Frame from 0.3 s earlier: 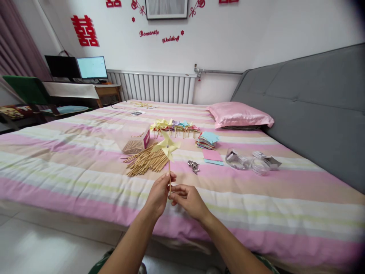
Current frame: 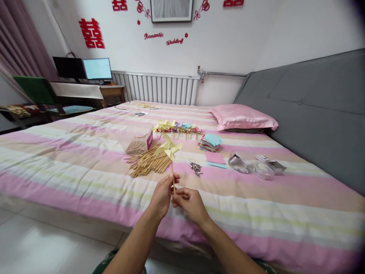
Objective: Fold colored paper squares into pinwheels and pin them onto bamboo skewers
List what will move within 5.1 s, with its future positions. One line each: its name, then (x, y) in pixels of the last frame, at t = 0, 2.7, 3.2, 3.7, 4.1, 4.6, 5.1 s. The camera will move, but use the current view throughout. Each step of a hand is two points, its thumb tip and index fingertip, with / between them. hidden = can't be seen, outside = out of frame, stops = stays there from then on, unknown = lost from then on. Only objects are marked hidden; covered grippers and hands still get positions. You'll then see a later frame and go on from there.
yellow paper pinwheel on a skewer: (171, 149) hidden hidden (199, 127) stops

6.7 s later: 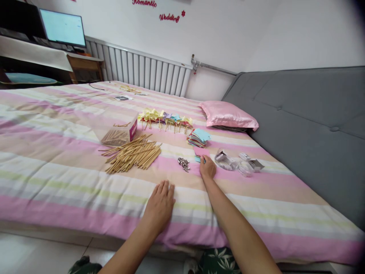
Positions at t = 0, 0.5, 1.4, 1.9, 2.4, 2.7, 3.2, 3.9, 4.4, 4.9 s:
pink paper square with diagonal cuts: (202, 152) (202, 152) (203, 154) (208, 156) (215, 165) (208, 160) (169, 188) (175, 188) stops
pink paper square: hidden hidden hidden hidden hidden hidden (210, 171) (202, 167) (204, 148) (204, 155)
left hand: (171, 198)/(173, 185) (171, 198)/(173, 186) (171, 198)/(173, 186) (166, 201)/(169, 188) (161, 203)/(166, 190) (162, 202)/(166, 189) (159, 196)/(162, 185) (158, 197)/(171, 186) (160, 197)/(169, 185) (157, 196)/(165, 185)
right hand: (203, 158)/(202, 155) (203, 158)/(202, 155) (210, 156)/(211, 157) (215, 165)/(216, 165) (220, 174)/(219, 172) (219, 172)/(214, 167) (170, 204)/(169, 201) (211, 165)/(211, 166) (211, 153)/(212, 148) (209, 156)/(210, 154)

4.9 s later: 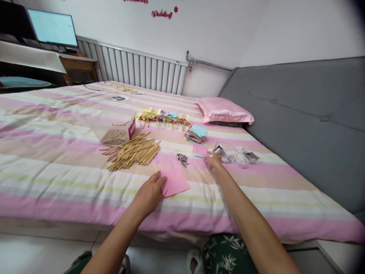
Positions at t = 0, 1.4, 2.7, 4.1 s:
pink paper square with diagonal cuts: (175, 182) (173, 178) (179, 170) (177, 176)
left hand: (158, 189)/(165, 179) (177, 174)/(176, 174) (181, 190)/(182, 175) (179, 195)/(177, 178)
right hand: (207, 150)/(208, 149) (182, 179)/(181, 178) (176, 180)/(176, 168) (178, 182)/(178, 171)

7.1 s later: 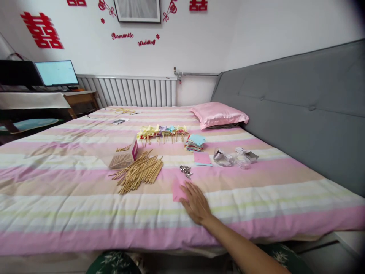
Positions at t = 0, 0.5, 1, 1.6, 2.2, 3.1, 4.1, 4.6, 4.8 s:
pink paper square with diagonal cuts: (180, 190) (174, 189) (176, 190) (188, 188) (186, 183) (193, 183) (199, 180) (200, 186) (200, 185)
right hand: (182, 199)/(181, 187) (181, 201)/(180, 188) (183, 200)/(183, 187) (191, 179)/(192, 168) (192, 173)/(192, 171) (197, 178)/(197, 173) (204, 175)/(203, 173) (202, 177)/(202, 173) (201, 176)/(202, 172)

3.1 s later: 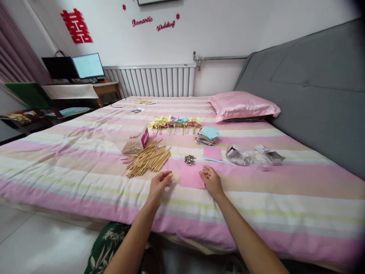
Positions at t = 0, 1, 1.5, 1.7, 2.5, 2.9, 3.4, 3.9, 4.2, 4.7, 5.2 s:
pink paper square with diagonal cuts: (192, 177) (199, 175) (199, 181) (199, 180) (211, 146) (207, 140) (201, 133) stops
black-handled scissors: hidden (186, 141) (186, 141) (186, 141) (186, 141) (186, 141) (183, 139) (196, 126) (202, 133) (210, 140) (206, 137)
left hand: (172, 175)/(171, 174) (182, 172)/(182, 175) (181, 173)/(181, 175) (181, 171)/(181, 175) (181, 140)/(179, 142) (178, 144)/(178, 142) (183, 150)/(183, 148) stops
right hand: (200, 172)/(202, 167) (209, 169)/(208, 167) (206, 172)/(207, 168) (205, 171)/(207, 167) (215, 144)/(211, 142) (200, 137)/(200, 134) (183, 141)/(187, 135) (195, 134)/(200, 130) (202, 143)/(208, 140) (214, 149)/(218, 147) (203, 141)/(201, 141)

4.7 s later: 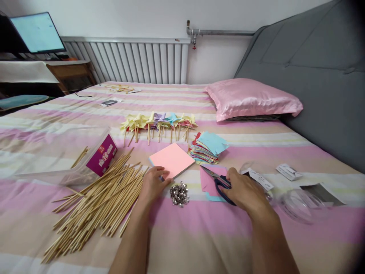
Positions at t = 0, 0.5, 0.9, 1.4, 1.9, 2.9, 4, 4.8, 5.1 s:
black-handled scissors: (220, 183) (215, 192) stops
left hand: (171, 178)/(170, 173) (171, 179)/(169, 173) (169, 180)/(168, 175) (170, 179)/(169, 173) (169, 178)/(169, 173) (169, 181)/(169, 172) (168, 179)/(168, 171) (165, 176)/(168, 180) (163, 173)/(166, 176)
right hand: (221, 184)/(227, 179) (202, 165)/(199, 164) (181, 172)/(178, 162) (180, 173)/(176, 169) (181, 172)/(177, 169) (182, 172)/(178, 170) (182, 169)/(178, 169) (182, 169)/(178, 169) (182, 174)/(177, 168)

